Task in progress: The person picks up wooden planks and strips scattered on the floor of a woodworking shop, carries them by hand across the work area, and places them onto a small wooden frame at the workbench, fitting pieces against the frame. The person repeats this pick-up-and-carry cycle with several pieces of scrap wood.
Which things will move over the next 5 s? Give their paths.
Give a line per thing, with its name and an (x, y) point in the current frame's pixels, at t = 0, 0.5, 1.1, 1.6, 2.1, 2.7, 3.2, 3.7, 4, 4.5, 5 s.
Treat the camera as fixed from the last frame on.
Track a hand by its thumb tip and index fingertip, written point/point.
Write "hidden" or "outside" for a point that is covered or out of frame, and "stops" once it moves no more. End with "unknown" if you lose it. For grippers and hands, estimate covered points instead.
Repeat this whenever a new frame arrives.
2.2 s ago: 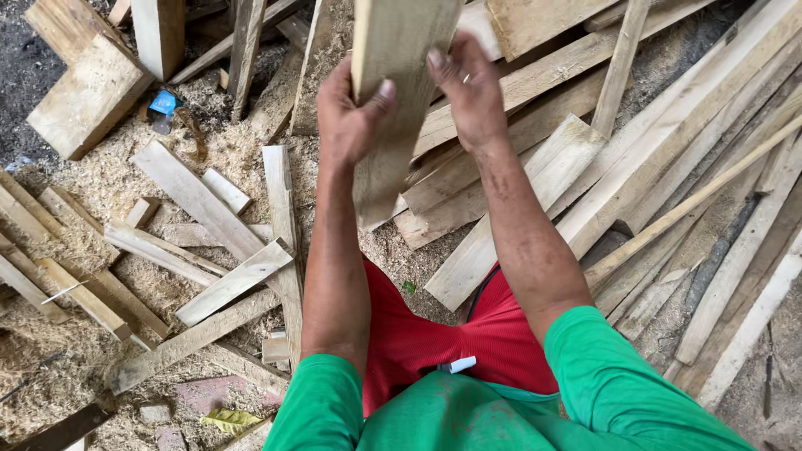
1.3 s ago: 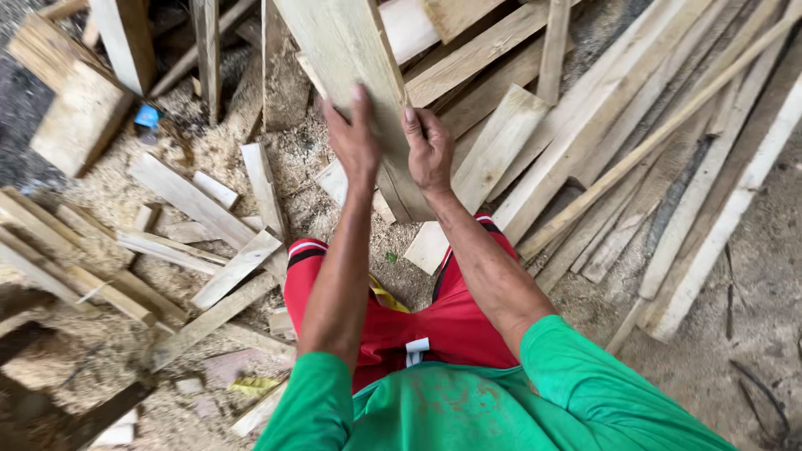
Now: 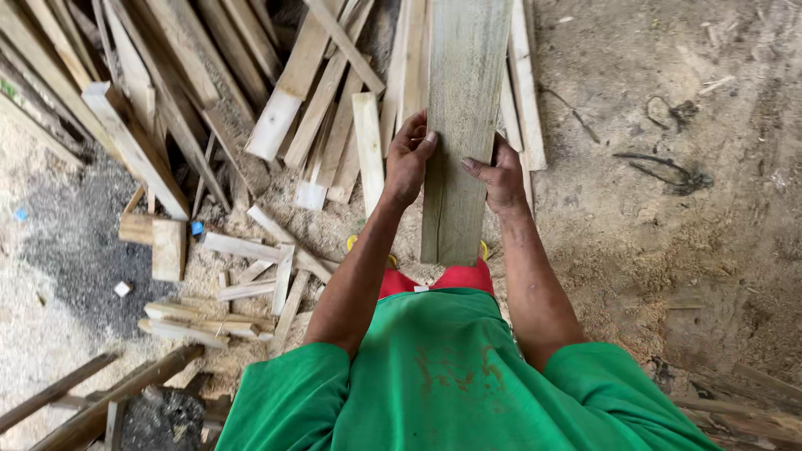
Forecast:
long wide wooden plank: (464, 119) (698, 168) (611, 172) (390, 203) (317, 250) (302, 224) (282, 252) (215, 292) (165, 277) (149, 295) (174, 307)
left hand: (436, 126)/(435, 101) (611, 136)/(622, 118) (597, 163)/(524, 137) (435, 174)/(364, 202) (354, 202)/(327, 247) (341, 196)/(322, 225) (322, 218)/(312, 254) (257, 249)/(251, 279) (215, 250)/(222, 250) (203, 274)/(212, 279) (223, 297)/(226, 307)
right hand: (460, 157)/(467, 121) (650, 176)/(666, 136) (585, 183)/(589, 148) (415, 185)/(414, 195) (357, 226)/(342, 227) (339, 210)/(318, 211) (321, 238)/(303, 236) (255, 257)/(251, 261) (214, 252)/(205, 248) (192, 279)/(186, 273) (204, 289)/(193, 284)

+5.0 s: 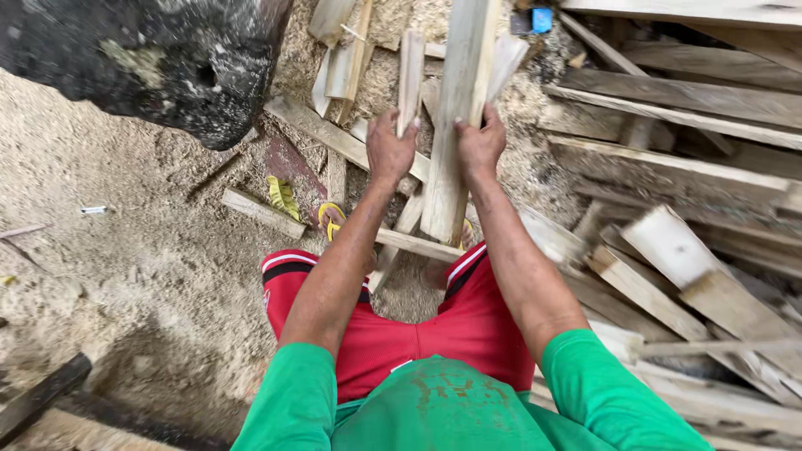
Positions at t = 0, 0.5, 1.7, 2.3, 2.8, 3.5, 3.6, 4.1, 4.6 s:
long wide wooden plank: (461, 106) (407, 71) (435, 109) stops
short pale wooden board: hidden (340, 3) (414, 41) (468, 23) (443, 18) (454, 10) (442, 19) (463, 17) (465, 36)
short stained wooden board: hidden hidden (347, 32) (347, 32) outside (380, 21) (385, 28) (404, 40) (416, 50)
short sawdust-covered wooden board: hidden hidden (362, 33) (385, 47) (377, 66) stops
left hand: (421, 119)/(398, 107) (378, 47)/(336, 23) (376, 59)/(338, 36) (415, 50)/(398, 38) outside (386, 42)/(358, 13) (393, 52)/(365, 26) (406, 49)/(391, 27) (421, 58)/(407, 41)
right hand: (455, 108)/(469, 85) (422, 61)/(430, 45) (425, 59)/(423, 56) (478, 29)/(483, 34) (459, 25)/(461, 34) (460, 16)/(469, 18) (447, 23)/(456, 26) (463, 22)/(470, 4) (472, 48)/(479, 40)

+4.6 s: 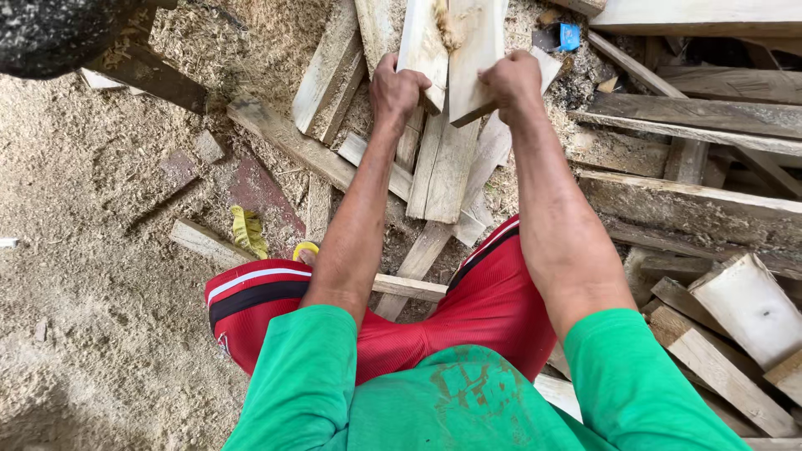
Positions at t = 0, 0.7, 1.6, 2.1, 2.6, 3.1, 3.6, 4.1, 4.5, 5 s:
short pale wooden board: (476, 56) (495, 59) (491, 75) (530, 64) (500, 64) (491, 72) (528, 68) (519, 75) (499, 85) (468, 92)
short stained wooden board: (425, 50) (424, 47) (427, 64) (458, 63) (459, 67) (447, 80) (486, 72) (480, 78) (457, 97) (431, 110)
short sawdust-covered wooden board: (377, 31) (377, 31) (377, 31) (377, 31) (377, 31) (391, 58) (456, 91) (507, 39) stops
left hand: (426, 75)/(409, 58) (419, 74)/(400, 42) (438, 93)/(426, 89) (457, 62)/(450, 37) (451, 43)/(428, 47) (435, 61)/(362, 73) (469, 160)/(419, 104) (447, 98)/(427, 95) (451, 43)/(424, 10) (468, 51)/(424, 23)
right hand: (485, 70)/(492, 62) (510, 65)/(516, 58) (488, 103)/(500, 91) (577, 15)/(547, 48) (506, 47)/(496, 64) (481, 34)/(482, 54) (547, 14)/(535, 24) (531, 36)/(532, 31) (491, 54)/(502, 53) (443, 94)/(480, 43)

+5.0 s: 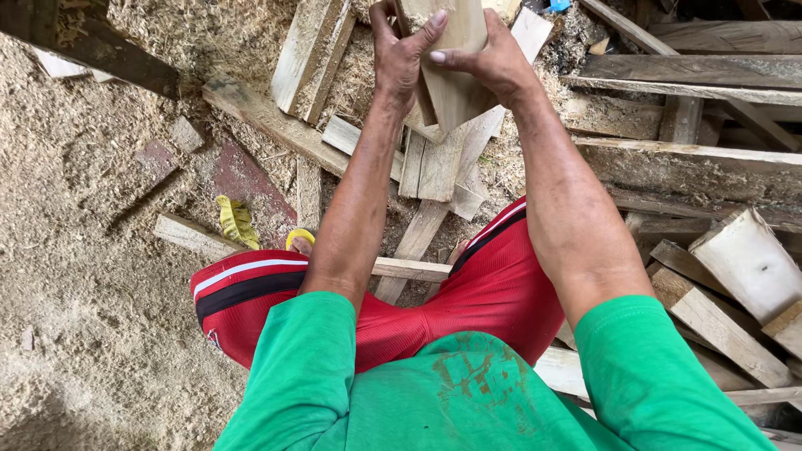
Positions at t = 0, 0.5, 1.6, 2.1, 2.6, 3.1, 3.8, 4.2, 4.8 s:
short pale wooden board: (454, 56) (445, 67) hidden hidden hidden outside outside outside outside
short stained wooden board: (417, 69) (402, 47) hidden hidden hidden outside outside outside outside
left hand: (453, 5)/outside (388, 6)/(435, 12) unknown
right hand: (428, 59)/(464, 2) (419, 74)/(454, 37) unknown

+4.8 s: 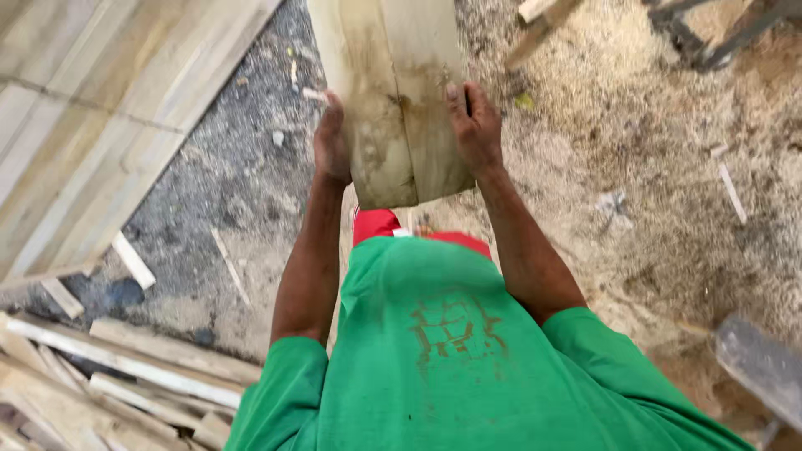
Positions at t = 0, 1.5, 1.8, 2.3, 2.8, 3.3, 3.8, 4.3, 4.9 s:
short pale wooden board: (430, 94) outside outside outside outside outside outside outside outside
short stained wooden board: (367, 100) outside outside outside outside outside outside outside outside
left hand: (326, 99)/(349, 83) outside outside outside outside outside outside outside outside
right hand: (453, 86)/(455, 102) outside outside outside outside outside outside outside outside

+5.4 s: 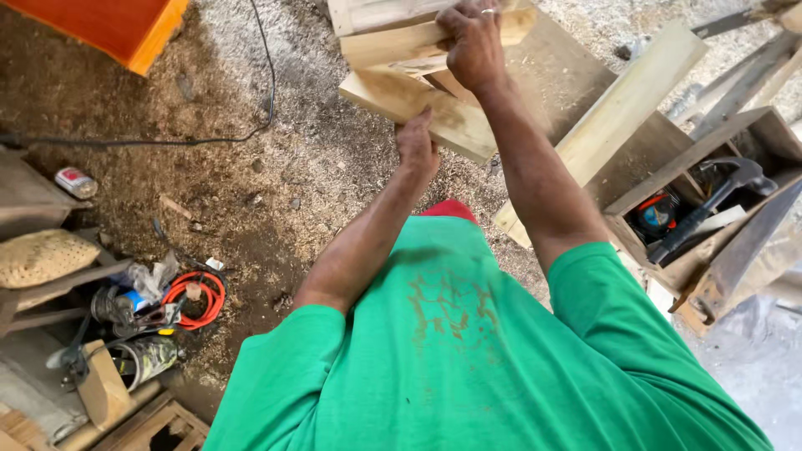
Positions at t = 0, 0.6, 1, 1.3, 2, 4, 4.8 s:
short pale wooden board: (420, 40) (449, 57) (580, 114) (603, 140) (610, 146) stops
short stained wooden board: (420, 113) (442, 116) (540, 115) (568, 137) (576, 121) stops
small wooden frame: (382, 13) (382, 13) (382, 13) (382, 13) (382, 13) outside outside
left hand: (429, 103)/(415, 99) (448, 115)/(428, 103) (525, 142)/(525, 118) (552, 146)/(557, 141) (526, 107)/(524, 113) unknown
right hand: (437, 31)/(430, 12) (467, 63)/(467, 45) (578, 107)/(579, 106) (605, 140)/(608, 145) (540, 101)/(555, 92) outside (507, 51)/(501, 43)

